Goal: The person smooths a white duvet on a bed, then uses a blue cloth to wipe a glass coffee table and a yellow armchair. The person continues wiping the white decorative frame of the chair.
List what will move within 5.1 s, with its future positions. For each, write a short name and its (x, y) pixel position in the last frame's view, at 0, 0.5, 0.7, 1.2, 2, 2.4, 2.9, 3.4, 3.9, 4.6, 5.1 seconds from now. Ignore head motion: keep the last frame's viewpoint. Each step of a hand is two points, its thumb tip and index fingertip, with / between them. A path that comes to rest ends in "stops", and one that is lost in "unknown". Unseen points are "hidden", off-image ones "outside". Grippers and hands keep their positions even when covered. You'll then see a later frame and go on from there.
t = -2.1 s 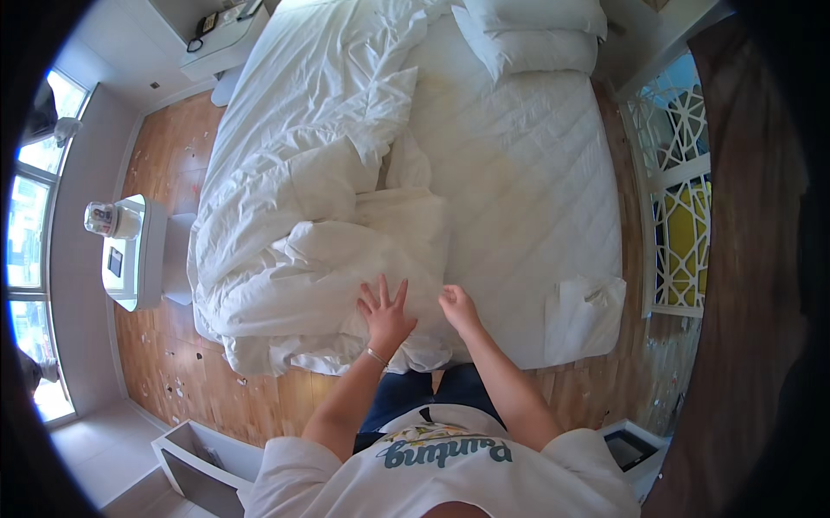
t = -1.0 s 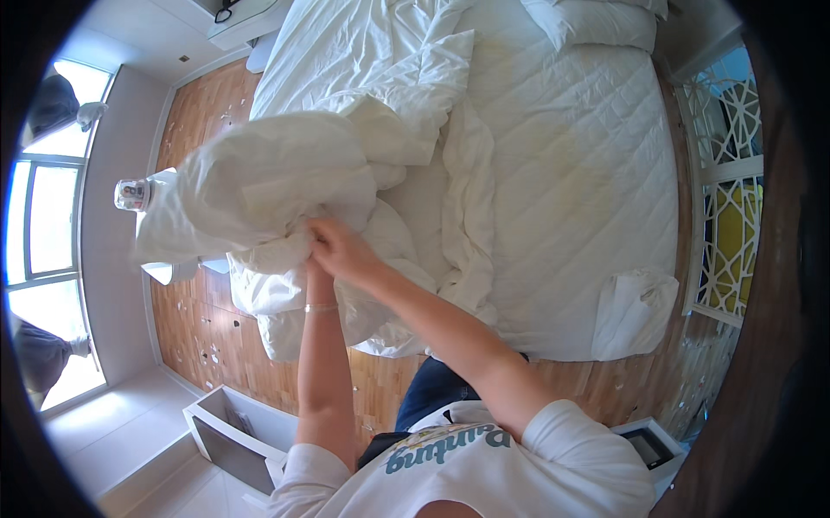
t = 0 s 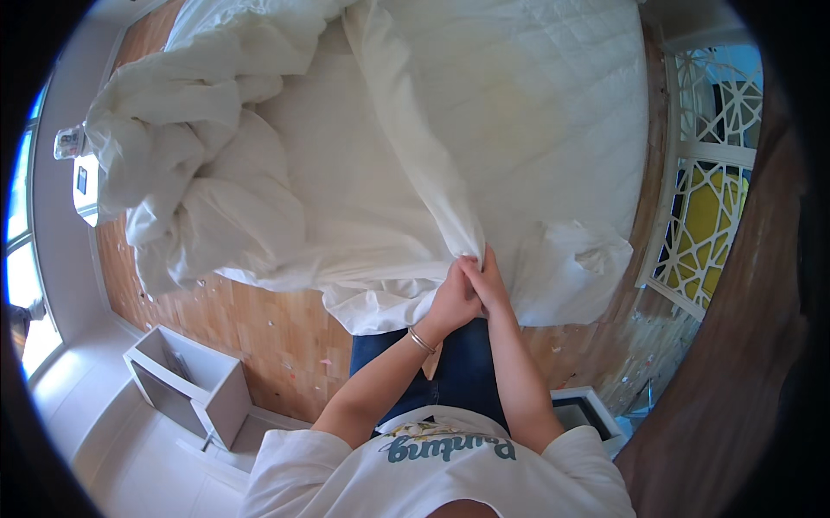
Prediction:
white bed sheet: (383, 175) (407, 195) (403, 208) (385, 240) (470, 288) (485, 282) (496, 267) (512, 270) (494, 253) (443, 136) (436, 156)
folded white linen: (575, 269) (575, 269) (575, 269) (575, 269) (575, 269) (575, 269) (575, 269) (569, 243) (620, 263) (507, 242) (510, 249)
left hand: (480, 291)/(467, 259) (475, 304)/(468, 299) (496, 318)/(486, 305) (425, 317)/(427, 308) (464, 404)/(463, 389) (518, 377)/(521, 370) (575, 326)/(568, 319) (583, 309)/(561, 313) (560, 316)/(549, 312) (606, 301)/(607, 295) (614, 294)/(610, 296)
right hand: (469, 254)/(472, 244) (503, 261)/(504, 251) (470, 292)/(478, 283) (440, 316)/(439, 303) (592, 290)/(564, 276) (587, 311)/(569, 298) (602, 298)/(588, 285) (595, 276)/(584, 265) (646, 287)/(640, 263) (568, 256)/(562, 241) (580, 230)/(581, 232)

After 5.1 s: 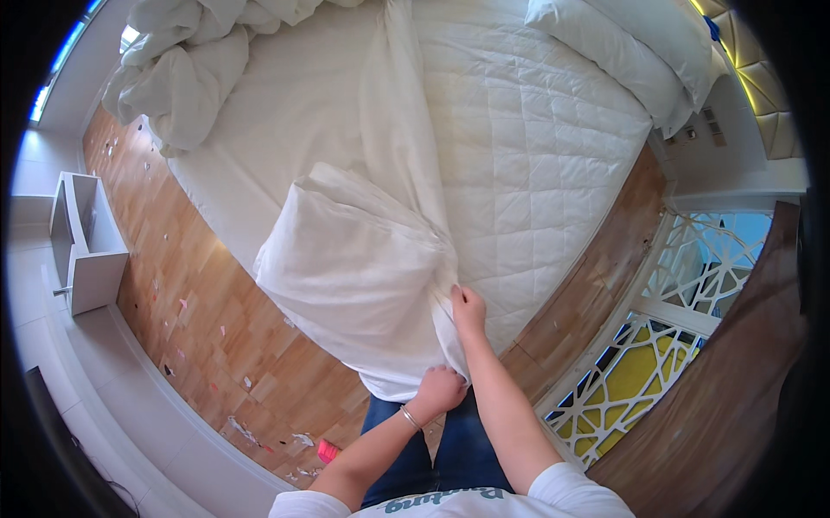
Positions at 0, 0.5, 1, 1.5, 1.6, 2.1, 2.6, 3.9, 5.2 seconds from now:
white bed sheet: (344, 136) (389, 167) (405, 183) (442, 216) (447, 217) (469, 226) (439, 272) (469, 245) (499, 158)
left hand: (459, 387)/(454, 387) (503, 258)/(496, 265) (532, 281)/(521, 265) (546, 304)/(541, 302) (545, 314)/(542, 313) (523, 363)/(516, 357) (520, 405)/(516, 404) (550, 351)/(528, 341) (669, 212)/(670, 211)
right hand: (452, 291)/(455, 297) (501, 321)/(502, 325) (516, 220)/(508, 224) (517, 277)/(528, 258) (517, 279)/(525, 265) (584, 251)/(565, 252) (535, 342)/(518, 346) (574, 329)/(568, 332) (613, 151)/(607, 150)

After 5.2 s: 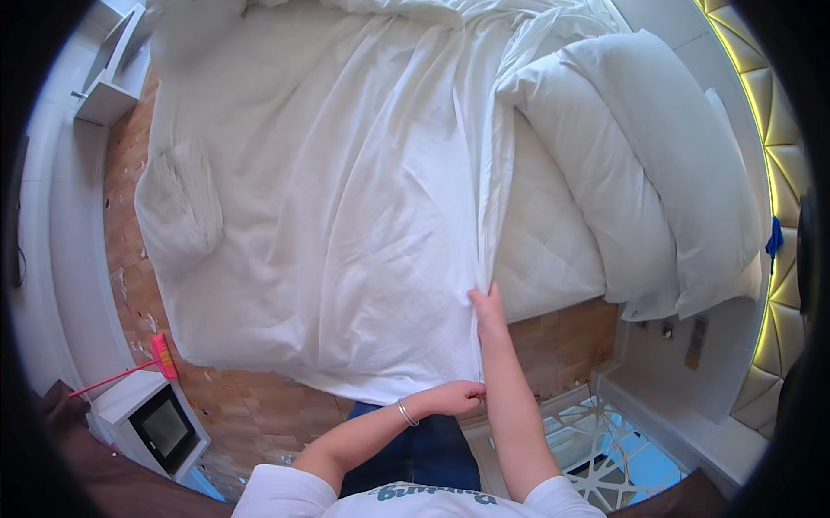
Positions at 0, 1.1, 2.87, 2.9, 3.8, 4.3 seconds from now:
white bed sheet: (363, 214) (377, 167) stops
blue cloth: (774, 238) (774, 238) (768, 249) (763, 255) outside (342, 481)
left hand: (480, 400)/(490, 400) (618, 286)/(609, 275) (754, 264)/(752, 243) (750, 271)/(746, 251) (490, 515)/(497, 501) (351, 467)/(356, 459)
right hand: (476, 284)/(481, 278) (615, 260)/(613, 255) (760, 239)/(752, 238) (757, 245)/(748, 246) outside/(469, 500) (331, 457)/(335, 455)

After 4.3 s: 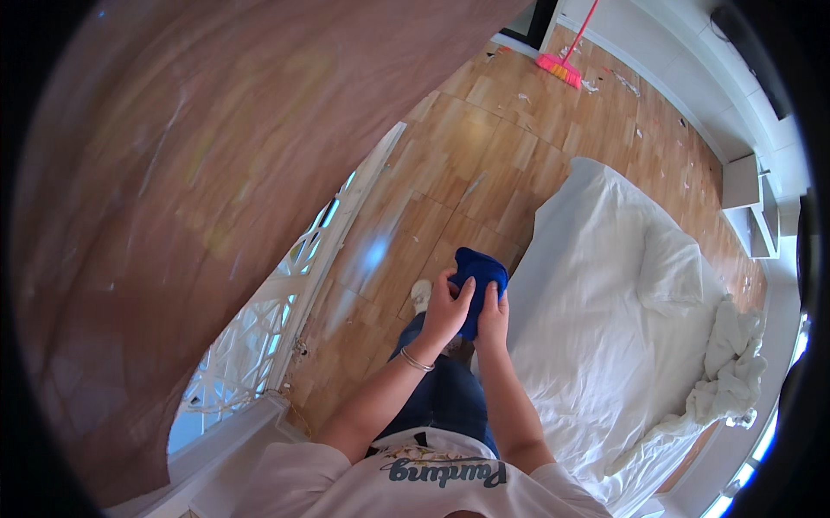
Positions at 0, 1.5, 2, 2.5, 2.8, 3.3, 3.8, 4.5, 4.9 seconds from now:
blue cloth: (477, 282) (453, 54) (383, 3) outside (271, 18) (235, 49) (224, 53) (215, 98) (198, 122)
left hand: (467, 281)/(458, 277) (450, 77)/(448, 80) (382, 32)/(383, 33) (336, 15)/(331, 15) (286, 50)/(277, 53) (258, 57)/(248, 70) (230, 73)/(234, 78) (241, 99)/(237, 111) (226, 125)/(221, 137)
right hand: (493, 282)/(483, 276) (468, 86)/(463, 85) (401, 28)/(401, 28) (354, 17)/(346, 17) (301, 47)/(287, 49) (261, 63)/(253, 69) (236, 75)/(237, 79) (240, 100)/(231, 109) (224, 125)/(215, 135)

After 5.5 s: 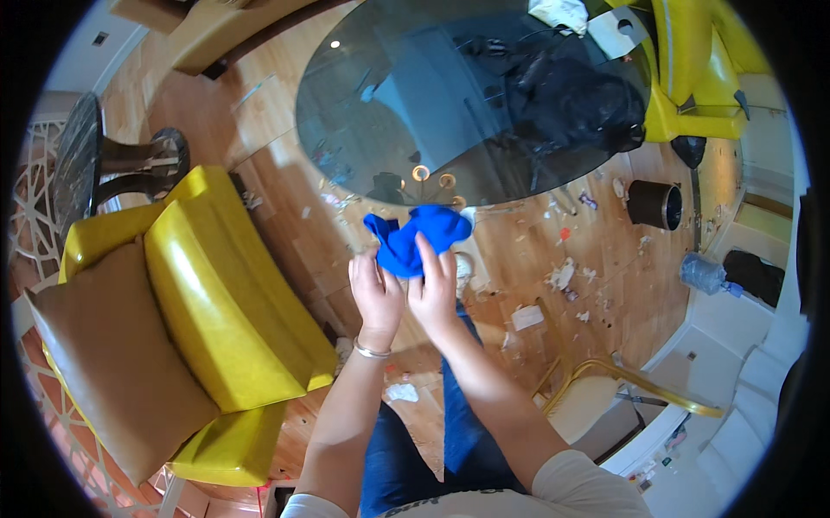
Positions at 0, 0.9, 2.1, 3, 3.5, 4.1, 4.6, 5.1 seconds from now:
blue cloth: (415, 238) (526, 136) (648, 73) stops
black zippered bag: (577, 110) (577, 110) (560, 96) (575, 98) (573, 108) (573, 93) (552, 86) (540, 82)
left hand: (387, 262)/(381, 248) (470, 169)/(480, 166) (536, 125)/(514, 133) (585, 148)/(574, 142) (581, 156)/(571, 153) (579, 132)/(569, 142) (605, 139)/(596, 129) (587, 163)/(585, 162)
right hand: (414, 266)/(415, 233) (562, 175)/(575, 164) (564, 130)/(568, 127) (613, 146)/(612, 137) (625, 149)/(610, 153) (599, 126)/(627, 118) (582, 110)/(561, 114) (578, 122)/(588, 103)

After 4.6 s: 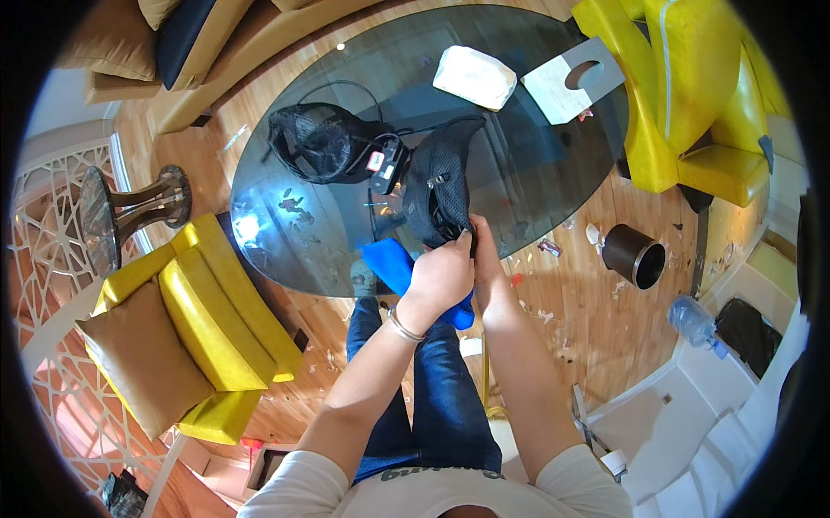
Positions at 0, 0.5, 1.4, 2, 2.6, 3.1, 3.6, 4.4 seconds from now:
black zippered bag: (438, 185) (431, 177) (466, 166) (467, 168) (460, 160) stops
left hand: (468, 261)/(465, 246) (470, 267)/(473, 262) (462, 222)/(460, 182) (441, 191)/(442, 180) (449, 200)/(434, 179) (453, 224)/(435, 174) (461, 216)/(437, 172) (456, 221)/(440, 175)
right hand: (470, 212)/(446, 216) (449, 236)/(466, 213) (478, 209)/(487, 201) (469, 223)/(469, 218) (468, 217)/(471, 213) (450, 228)/(457, 225) (481, 218)/(480, 216) (481, 217)/(486, 214)

